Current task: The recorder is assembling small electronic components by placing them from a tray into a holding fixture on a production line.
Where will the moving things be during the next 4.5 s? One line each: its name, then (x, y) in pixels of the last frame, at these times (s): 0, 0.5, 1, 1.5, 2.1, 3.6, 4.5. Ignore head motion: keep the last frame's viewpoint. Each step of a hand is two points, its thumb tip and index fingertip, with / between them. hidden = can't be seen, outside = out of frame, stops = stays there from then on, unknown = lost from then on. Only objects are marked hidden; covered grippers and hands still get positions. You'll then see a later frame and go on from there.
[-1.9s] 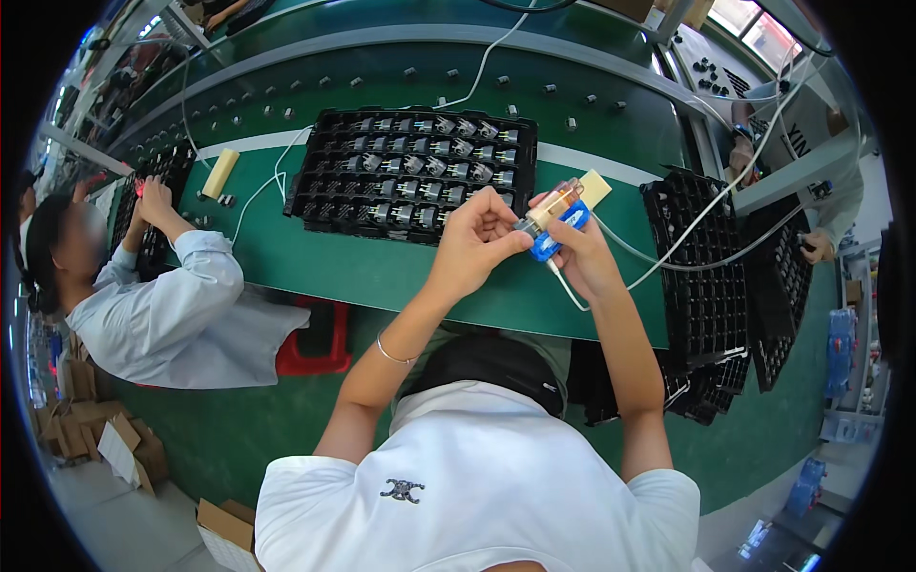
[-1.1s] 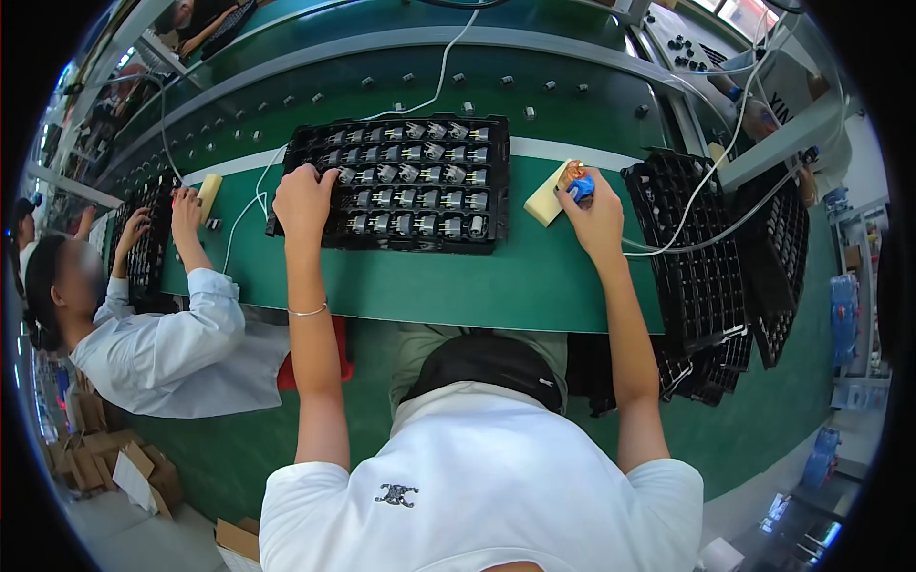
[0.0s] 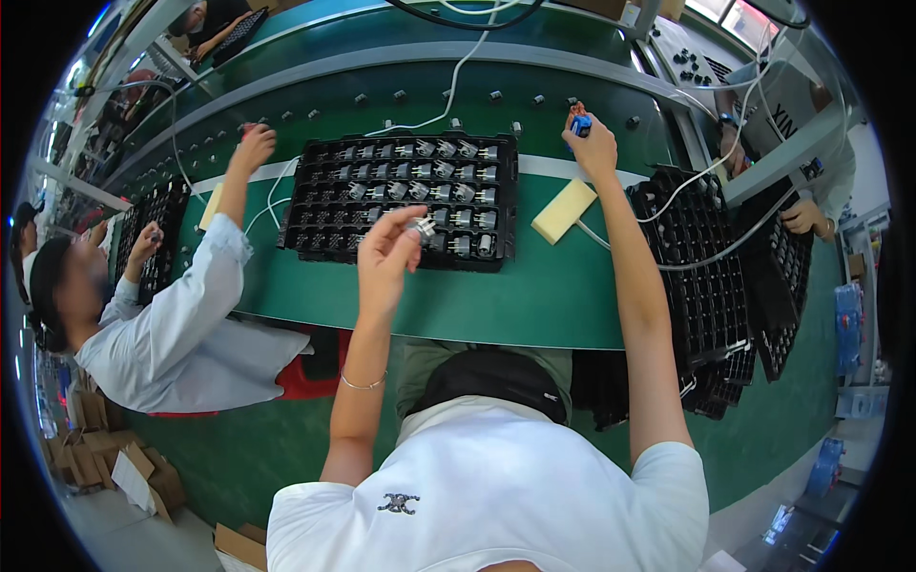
blue and cream handheld fixture with cable: (580, 123) (563, 139) (536, 224) (587, 198) (583, 201) (573, 227) (553, 259)
small grey pronged component: (422, 227) (459, 225) (499, 237) hidden hidden (544, 134) (544, 134)
small grey pronged component: (376, 172) hidden hidden hidden (355, 182) (512, 253) (521, 269)
left hand: (414, 228)/(424, 210) (463, 233)/(454, 217) (505, 242)/(492, 226) (359, 184)/(336, 188) (360, 178)/(346, 188) (509, 237)/(507, 238) (522, 276)/(512, 258)
right hand: (566, 132)/(579, 123) (553, 138)/(549, 131) (520, 227)/(512, 209) (568, 203)/(584, 193) (567, 209)/(587, 196) (571, 211)/(558, 200) (557, 244)/(532, 237)

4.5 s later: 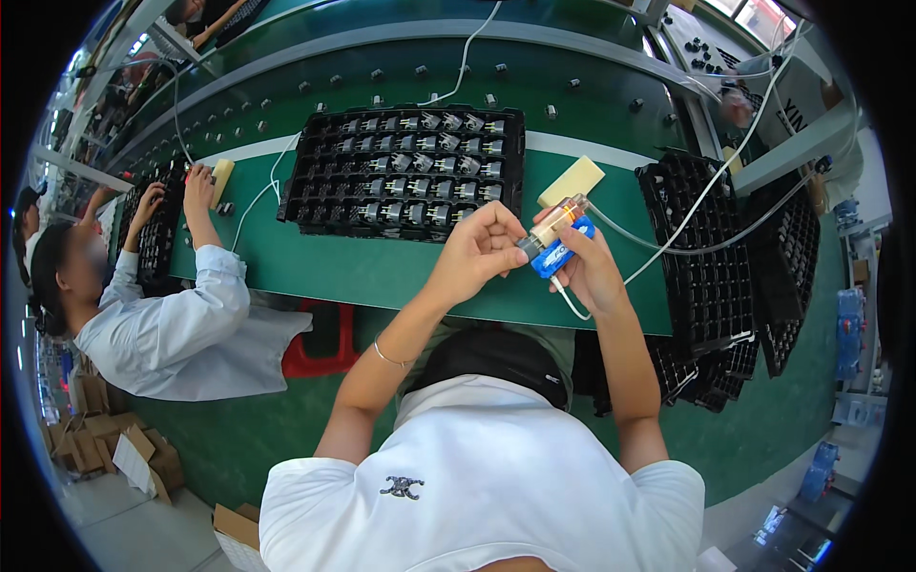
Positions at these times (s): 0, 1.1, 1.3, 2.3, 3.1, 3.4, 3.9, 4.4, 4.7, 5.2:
blue and cream handheld fixture with cable: (560, 239) (596, 181) (596, 181) (591, 101) (554, 211) (599, 185) (587, 179) (591, 139) (592, 109) (563, 173)
small grey pronged component: (527, 247) hidden hidden hidden (500, 100) stops
small grey pronged component: (371, 212) (364, 203) (365, 201) (456, 208) (516, 222) hidden hidden hidden hidden (557, 111)
small grey pronged component: hidden hidden hidden hidden hidden hidden (369, 179) (418, 188) (428, 192) (505, 194)
left hand: (528, 255)/(517, 236) (371, 200)/(351, 197) (369, 202)/(354, 197) (457, 216)/(449, 198) (488, 225)/(473, 205) (381, 185)/(356, 189) (380, 178)/(361, 184) (424, 193)/(424, 170) (433, 199)/(436, 176) (503, 205)/(490, 189)
right hand: (564, 223)/(538, 216) (579, 185)/(593, 169) (578, 185)/(593, 169) (573, 106)/(586, 102) (551, 207)/(543, 199) (581, 184)/(592, 175) (572, 183)/(590, 180) (574, 145)/(594, 138) (578, 114)/(594, 107) (550, 168)/(548, 155)

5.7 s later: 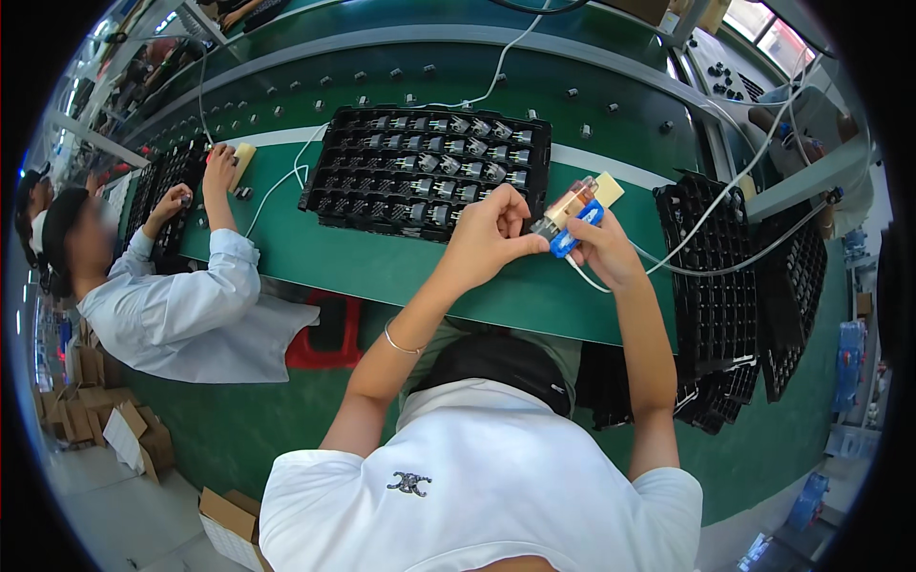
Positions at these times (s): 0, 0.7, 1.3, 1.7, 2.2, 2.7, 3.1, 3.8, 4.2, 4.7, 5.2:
blue and cream handheld fixture with cable: (574, 220) (610, 199) (610, 197) (609, 195) (610, 195) (616, 138) (616, 117) (576, 224) (597, 219) (610, 199) (610, 198)
small grey pronged component: (544, 229) hidden hidden hidden hidden hidden hidden (586, 120) stops
small grey pronged component: hidden (414, 208) (439, 203) (442, 206) (445, 207) (446, 207) (468, 208) (543, 230) hidden hidden hidden
left hand: (540, 242)/(520, 219) (415, 211)/(391, 219) (439, 213)/(431, 193) (444, 218)/(436, 197) (446, 219)/(437, 200) (446, 219)/(437, 199) (465, 216)/(469, 190) (537, 244)/(528, 225) (495, 233)/(469, 215) (438, 209)/(418, 210) (458, 219)/(450, 203)
right hand: (567, 218)/(561, 203) (594, 200)/(612, 195) (593, 198)/(612, 194) (593, 199)/(612, 193) (593, 200)/(612, 194) (599, 140)/(618, 140) (599, 119)/(613, 121) (568, 213)/(558, 205) (591, 211)/(585, 202) (593, 199)/(612, 193) (593, 199)/(612, 193)

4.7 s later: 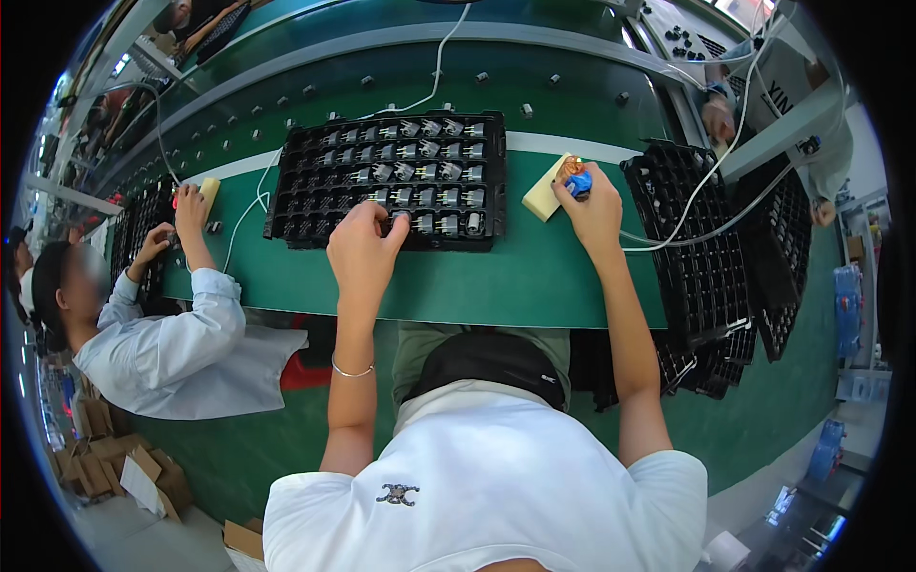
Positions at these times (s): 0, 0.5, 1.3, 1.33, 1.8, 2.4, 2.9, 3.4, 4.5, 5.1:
blue and cream handheld fixture with cable: (577, 180) (577, 179) (578, 102) (580, 105) (545, 202) (551, 210) (577, 176) (576, 178) (564, 152) (543, 231)
small grey pronged component: (396, 220) (414, 218) (424, 219) (429, 218) (497, 213) (517, 226) hidden hidden (541, 108) (541, 108)
small grey pronged component: (425, 223) hidden hidden hidden hidden hidden (423, 220) (443, 220) (470, 224) (511, 244)
left hand: (400, 216)/(381, 220) (420, 224)/(410, 209) (433, 231)/(423, 213) (438, 232)/(428, 213) (505, 228)/(487, 212) (481, 238)/(450, 228) (427, 218)/(405, 226) (450, 227)/(434, 214) (470, 231)/(459, 218) (515, 252)/(501, 237)
right hand: (559, 183)/(578, 174) (559, 182)/(578, 174) (564, 109)/(577, 104) (563, 109)/(575, 104) (532, 199)/(521, 186) (542, 210)/(537, 196) (561, 184)/(579, 170) (561, 184)/(579, 172) (551, 152)/(551, 137) (533, 234)/(521, 215)

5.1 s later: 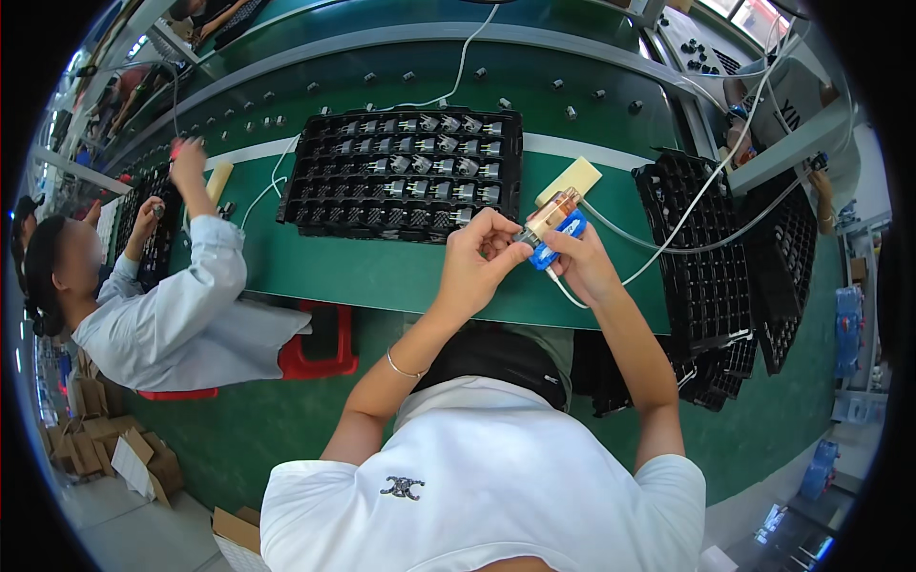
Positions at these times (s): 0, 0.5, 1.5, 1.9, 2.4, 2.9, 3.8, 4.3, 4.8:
blue and cream handheld fixture with cable: (555, 230) (595, 187) (588, 177) (603, 113) (606, 103) (559, 216) (586, 180) (588, 175) (591, 130)
small grey pronged component: (525, 239) hidden hidden hidden hidden (570, 104) stops
small grey pronged component: (463, 216) (463, 216) (462, 215) (460, 208) (469, 208) (532, 222) hidden hidden hidden
small grey pronged component: (488, 216) (488, 216) (488, 216) (488, 216) (488, 216) (488, 216) (488, 216) (476, 214) (456, 211)
left hand: (528, 248)/(514, 233) (468, 218)/(437, 222) (462, 222)/(441, 225) (463, 223)/(447, 219) (477, 217)/(468, 204) (529, 236)/(513, 222) (495, 221)/(471, 225) (483, 212)/(475, 217) (443, 188)/(457, 197)
right hand: (546, 232)/(535, 213) (578, 187)/(594, 176) (572, 180)/(590, 172) (586, 119)/(601, 114) (584, 107)/(593, 105) (548, 210)/(538, 193) (573, 188)/(591, 174) (574, 183)/(593, 168) (578, 135)/(594, 125)

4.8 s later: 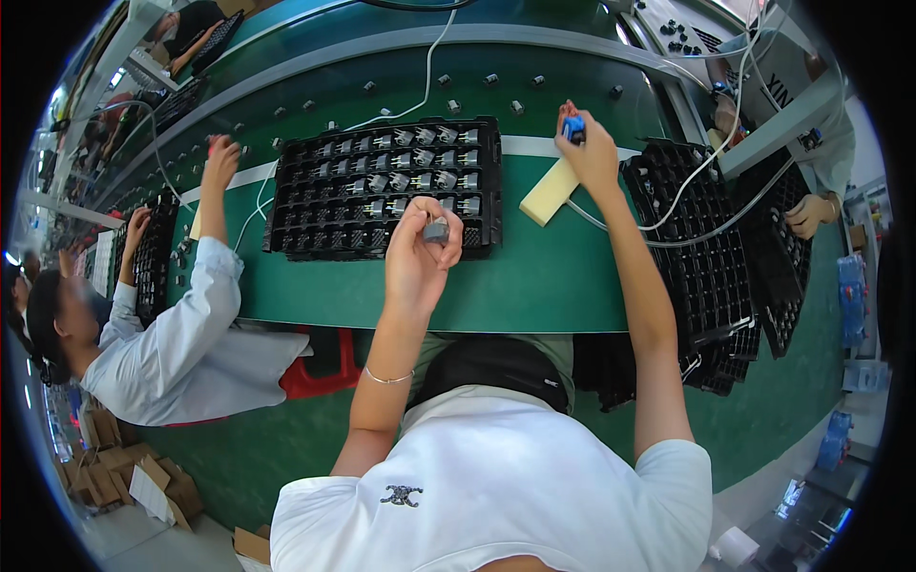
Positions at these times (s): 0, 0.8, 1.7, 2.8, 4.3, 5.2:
blue and cream handheld fixture with cable: (572, 127) (553, 155) (562, 193) (572, 180) (540, 215) (576, 184)
small grey pronged component: (435, 230) (476, 212) (531, 210) hidden (541, 109) (541, 109)
small grey pronged component: (375, 209) (375, 209) hidden (393, 200) (505, 227) hidden
left hand: (421, 207)/(436, 214) (482, 219)/(468, 205) (435, 222)/(403, 214) (392, 198)/(390, 192) (502, 236)/(497, 219) (408, 201)/(380, 214)
right hand: (559, 134)/(575, 121) (540, 151)/(530, 137) (546, 202)/(547, 180) (557, 187)/(577, 173) (527, 219)/(516, 197) (558, 190)/(578, 176)

